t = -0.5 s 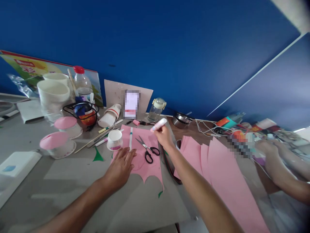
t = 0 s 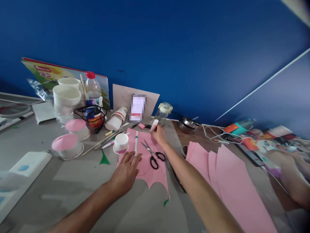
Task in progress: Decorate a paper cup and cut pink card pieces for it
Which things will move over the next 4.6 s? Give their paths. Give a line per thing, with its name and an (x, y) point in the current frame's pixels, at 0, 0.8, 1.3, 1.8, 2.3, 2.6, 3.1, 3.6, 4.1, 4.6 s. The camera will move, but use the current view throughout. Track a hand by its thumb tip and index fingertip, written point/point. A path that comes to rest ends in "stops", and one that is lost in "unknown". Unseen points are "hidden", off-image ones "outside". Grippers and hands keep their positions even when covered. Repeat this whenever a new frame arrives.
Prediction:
pink card circle: (142, 167) (142, 167) (142, 167) (142, 165) (145, 156) (142, 152) (143, 152) (142, 153) stops
left hand: (135, 167)/(143, 155) (136, 166)/(143, 155) (137, 166)/(142, 154) (138, 166)/(142, 153) (142, 160)/(139, 157) (140, 156)/(137, 155) (139, 157)/(137, 162) (141, 158)/(136, 160) (137, 156)/(134, 157) (139, 157)/(134, 158)
right hand: (152, 130)/(153, 128) (153, 150)/(149, 150) (146, 158)/(145, 157) (147, 159)/(144, 159) (152, 153)/(150, 145) (147, 158)/(148, 159) (150, 156)/(153, 161) (147, 159)/(149, 163) (143, 161)/(146, 166) (140, 164)/(139, 163)

